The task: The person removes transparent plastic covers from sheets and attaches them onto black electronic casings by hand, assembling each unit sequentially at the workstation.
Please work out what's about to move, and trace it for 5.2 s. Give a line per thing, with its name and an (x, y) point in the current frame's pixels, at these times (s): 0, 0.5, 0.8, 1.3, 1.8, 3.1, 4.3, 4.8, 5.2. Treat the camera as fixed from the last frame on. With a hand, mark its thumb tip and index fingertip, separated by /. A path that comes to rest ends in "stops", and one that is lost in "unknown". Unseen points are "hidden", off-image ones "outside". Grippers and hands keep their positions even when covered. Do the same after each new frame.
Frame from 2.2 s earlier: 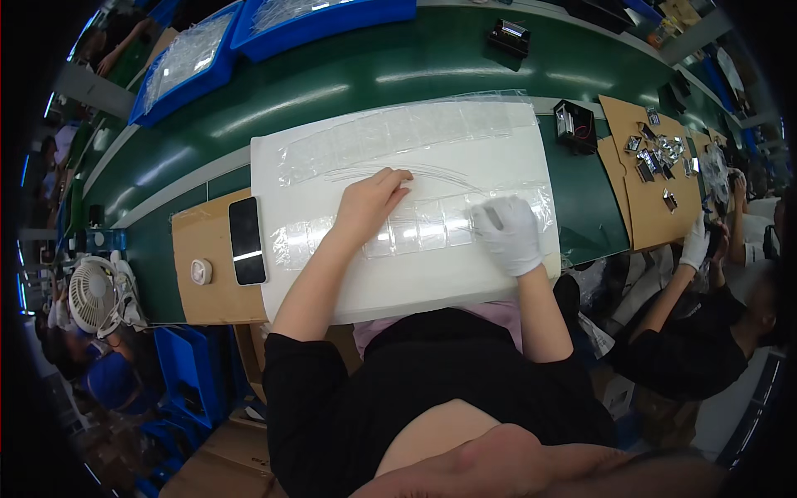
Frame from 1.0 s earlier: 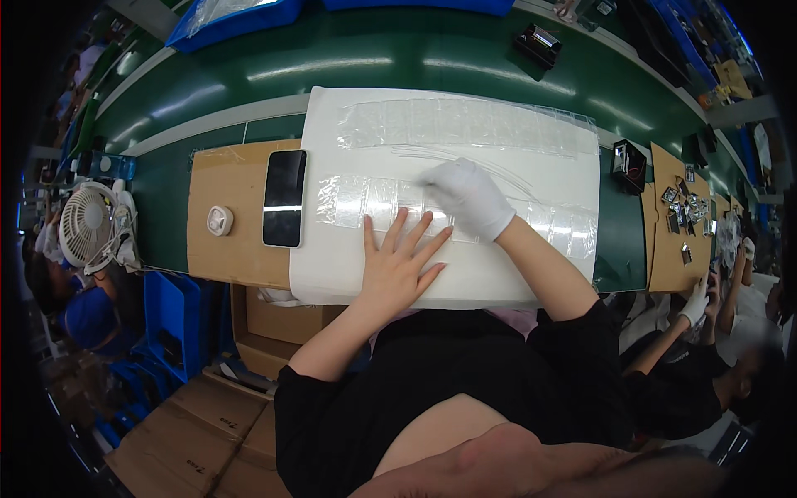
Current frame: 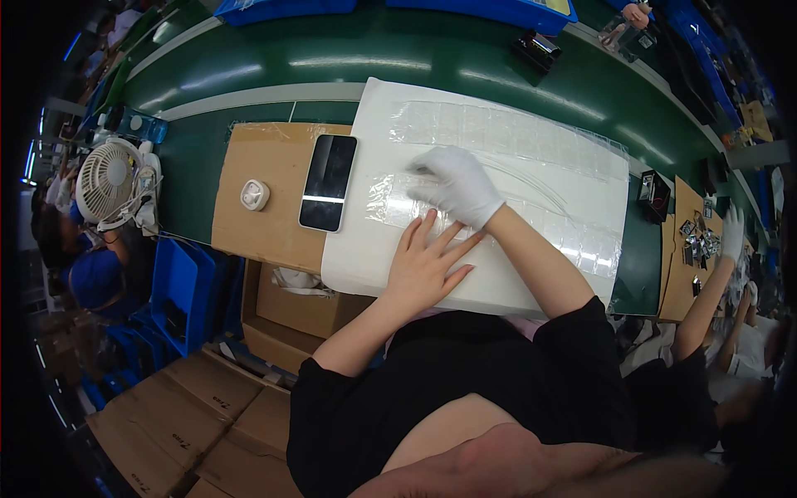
clear plastic sheet of covers: (496, 224) (496, 224) (496, 224) (505, 229) (522, 223) (502, 246) (527, 239) (527, 242) (531, 244)
black electronic casing: (537, 52) (537, 52) (537, 52) (537, 52) (537, 52) (537, 52) (398, 54) (437, 129) (437, 129)
left hand: (471, 264)/(476, 230) (470, 264)/(478, 233) (472, 269)/(478, 239) (418, 195)/(426, 167) (442, 182)/(440, 175) (437, 248)/(431, 243) (385, 78)/(385, 62) (430, 255)/(427, 232) (433, 260)/(434, 245)
right hand: (424, 173)/(426, 164) (402, 170)/(404, 161) (398, 166)/(406, 159) (575, 230)/(586, 211) (565, 220)/(565, 216) (557, 281)/(566, 271) (460, 236)/(457, 226) (474, 248)/(460, 229) (452, 249)/(448, 233)

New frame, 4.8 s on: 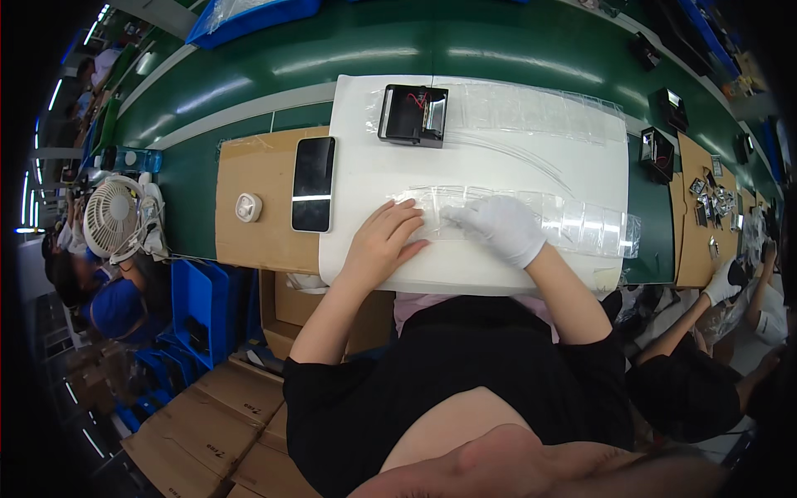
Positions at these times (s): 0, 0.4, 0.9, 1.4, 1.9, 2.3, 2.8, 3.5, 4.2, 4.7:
clear plastic sheet of covers: (523, 218) (525, 221) (526, 226) (525, 230) (521, 233) (533, 235) (515, 235) (515, 235) (515, 235) (527, 230)
black electronic casing: (413, 115) (413, 115) (413, 115) (413, 115) (413, 115) (413, 115) (413, 115) (430, 185) (377, 60) (273, 68)
transparent plastic cover: hidden hidden hidden hidden hidden (442, 220) (521, 173) (457, 155) hidden hidden
left hand: (426, 244)/(419, 221) (428, 248)/(427, 233) (426, 237)/(416, 222) (412, 232)/(410, 227) (411, 226)/(418, 232) (422, 216)/(440, 219) (369, 231)/(351, 183) (397, 95)/(390, 117) (376, 54)/(359, 51) (420, 237)/(417, 226)
right hand: (471, 230)/(455, 213) (444, 235)/(438, 220) (439, 225)/(433, 212) (440, 218)/(435, 204) (515, 166)/(516, 159) (445, 240)/(441, 214) (526, 167)/(519, 160) (473, 159)/(476, 173) (427, 289)/(420, 265) (440, 247)/(439, 211)

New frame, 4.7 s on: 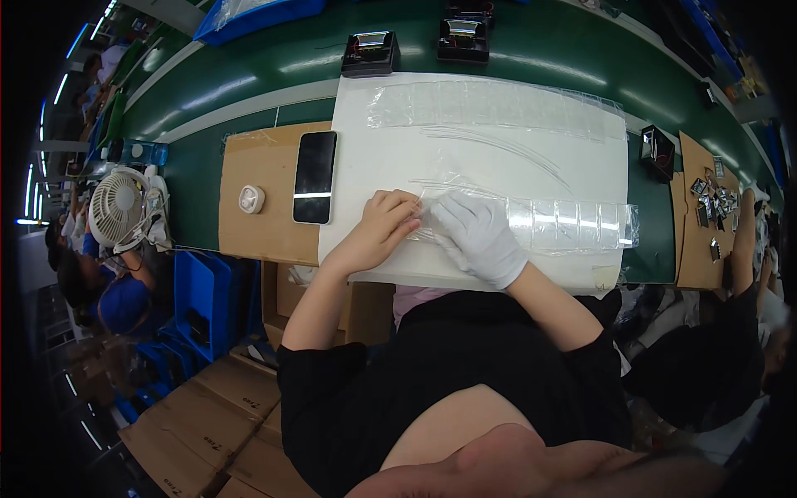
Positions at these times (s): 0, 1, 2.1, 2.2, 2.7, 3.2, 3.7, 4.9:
clear plastic sheet of covers: (523, 224) (516, 219) (516, 219) (516, 219) (527, 220) (523, 217) (509, 214) (527, 213)
black electronic casing: (463, 41) (463, 41) (516, 87) (500, 40) (302, 40) stops
black electronic casing: (468, 10) (468, 10) (468, 10) (468, 10) (468, 10) (468, 10) (468, 10) (252, 59)
transparent plastic cover: hidden hidden hidden hidden hidden hidden (516, 197) (539, 174)
left hand: (419, 231)/(416, 220) (411, 89)/(401, 65) (475, 46)/(479, 57) (480, 41)/(465, 31) (436, 220)/(422, 206) (440, 221)/(434, 213) (450, 219)/(439, 208) (256, 68)/(246, 69)
right hand: (438, 241)/(437, 204) (518, 172)/(500, 174) (505, 169)/(506, 159) (472, 205)/(477, 176) (450, 245)/(453, 193) (495, 206)/(488, 197) (542, 184)/(512, 194) (548, 174)/(543, 169)

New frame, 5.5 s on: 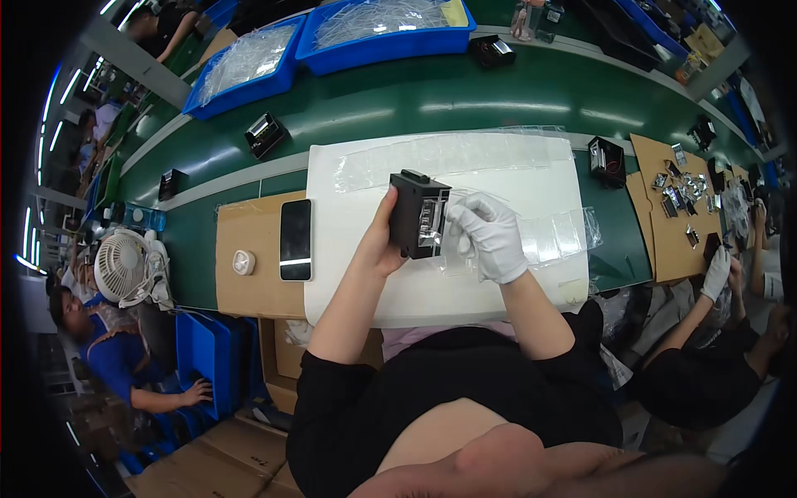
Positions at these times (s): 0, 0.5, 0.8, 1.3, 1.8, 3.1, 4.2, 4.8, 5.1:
black electronic casing: (420, 214) (457, 213) (424, 108) (271, 123) stops
black electronic casing: (491, 51) (491, 51) (491, 51) (491, 51) (491, 51) (491, 51) (461, 226) (475, 129) (382, 90)
transparent plastic cover: hidden hidden hidden hidden (493, 231) (510, 209) (473, 209) hidden hidden
left hand: (383, 185)/(417, 186) (411, 189)/(423, 190) (419, 121)/(396, 103) (442, 267)/(430, 218) (435, 265)/(429, 221) (401, 82)/(419, 68) (453, 173)/(442, 199) (461, 111)/(453, 120) (445, 166)/(437, 144)
right hand: (457, 209)/(455, 214) (467, 212)/(460, 218) (477, 214)/(471, 209) (473, 262)/(479, 254) (481, 247)/(485, 235) (515, 209)/(518, 208) (481, 217)/(487, 222) (493, 197)/(498, 193) (485, 238)/(494, 233)

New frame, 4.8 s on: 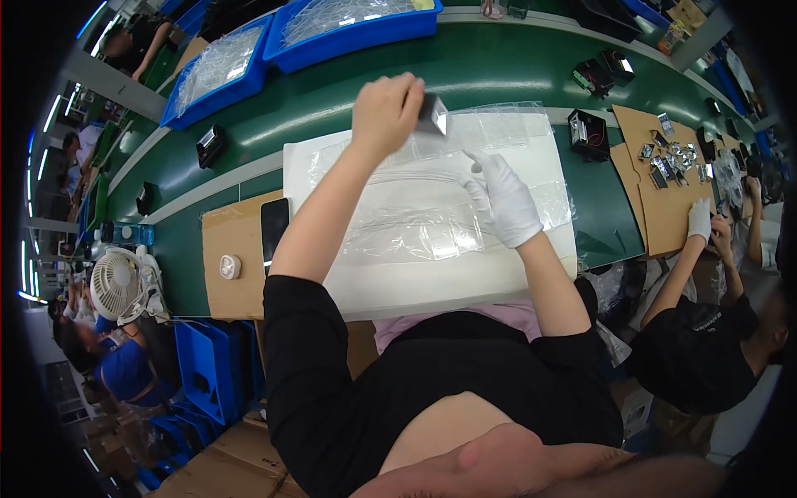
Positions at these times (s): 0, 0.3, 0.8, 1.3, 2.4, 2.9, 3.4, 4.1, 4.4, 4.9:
black electronic casing: (427, 112) (225, 138) stops
black electronic casing: (588, 134) (588, 134) (588, 134) (588, 134) (588, 134) (588, 134) (598, 140) (550, 168) (476, 149) (304, 113)
transparent plastic cover: hidden hidden hidden hidden (508, 184) (584, 217) (599, 229) (540, 172) hidden hidden
left hand: (422, 96)/(417, 106) (414, 153)/(404, 131) (435, 250)/(434, 217) (422, 254)/(421, 217) (410, 237)/(399, 217) (565, 154)/(574, 108) (575, 149)/(595, 106) (508, 217)/(530, 143) (462, 201)/(489, 148) (424, 197)/(406, 175)
right hand: (464, 179)/(469, 175) (462, 222)/(472, 216) (481, 211)/(492, 208) (435, 258)/(428, 217) (513, 187)/(503, 184) (586, 228)/(579, 220) (611, 230)/(599, 227) (545, 170)/(542, 166) (470, 177)/(480, 167) (469, 230)/(482, 221)

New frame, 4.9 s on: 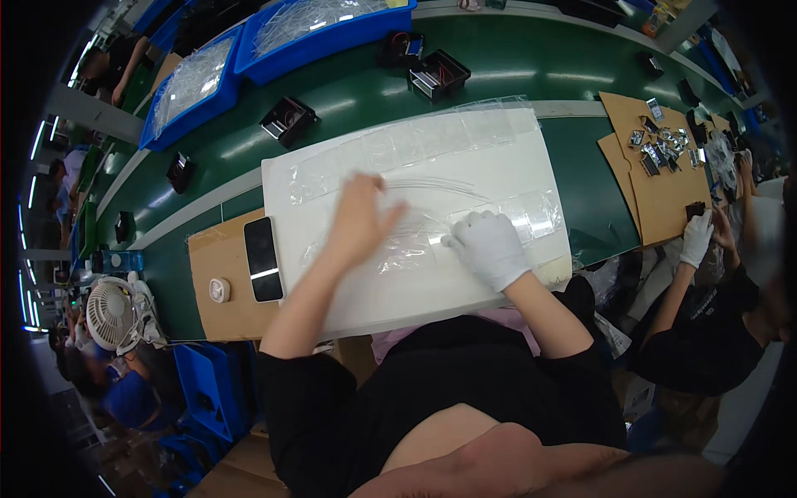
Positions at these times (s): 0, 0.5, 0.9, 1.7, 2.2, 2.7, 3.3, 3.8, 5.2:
black electronic casing: (438, 76) (438, 76) (438, 76) (438, 76) (438, 76) (277, 118) (330, 171) stops
black electronic casing: (402, 49) (402, 49) (402, 49) (402, 49) (402, 49) (402, 49) (402, 49) (248, 105) (380, 234)
transparent plastic cover: hidden hidden hidden (485, 217) (502, 212) (520, 196) (508, 199) (514, 189) (432, 218)
left hand: (400, 206)/(380, 184) (430, 256)/(419, 233) (421, 263)/(418, 244) (410, 251)/(408, 226) (396, 277)/(402, 233) (291, 154)/(257, 115) (233, 149)/(219, 119) (256, 128)/(257, 118) (328, 173)/(374, 181)
right hand: (451, 237)/(463, 226) (447, 265)/(443, 238) (438, 266)/(431, 228) (476, 216)/(474, 209) (517, 201)/(509, 202) (538, 189)/(531, 186) (520, 189)/(520, 181) (521, 184)/(518, 178) (429, 221)/(436, 228)

